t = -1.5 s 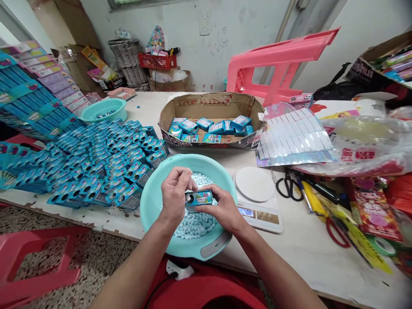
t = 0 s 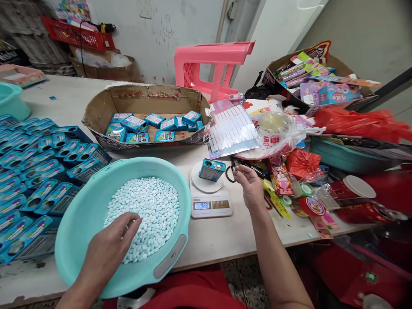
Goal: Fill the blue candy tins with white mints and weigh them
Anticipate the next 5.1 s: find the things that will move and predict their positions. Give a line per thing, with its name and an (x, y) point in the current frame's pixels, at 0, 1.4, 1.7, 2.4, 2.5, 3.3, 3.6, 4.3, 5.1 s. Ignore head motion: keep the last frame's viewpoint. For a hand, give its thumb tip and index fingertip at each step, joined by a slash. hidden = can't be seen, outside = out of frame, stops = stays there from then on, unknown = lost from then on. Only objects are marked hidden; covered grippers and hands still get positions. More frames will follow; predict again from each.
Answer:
blue candy tin: (212, 170) (210, 170) (200, 171) (142, 206) (148, 204) (212, 172) (212, 172) (213, 172) (147, 199)
handful of white mints: hidden (120, 230) (108, 212) hidden hidden hidden hidden hidden hidden
left hand: (140, 223)/(138, 222) (134, 226)/(136, 226) (112, 192)/(110, 205) (88, 173)/(103, 189) (82, 173)/(96, 188) (138, 228)/(135, 228) (137, 227)/(134, 225) (136, 226)/(135, 223) (117, 196)/(130, 200)
right hand: (237, 173)/(240, 166) (213, 172)/(218, 162) (200, 175)/(206, 162) (139, 217)/(143, 199) (148, 215)/(153, 196) (228, 173)/(230, 165) (248, 174)/(247, 173) (218, 174)/(223, 165) (156, 201)/(143, 192)

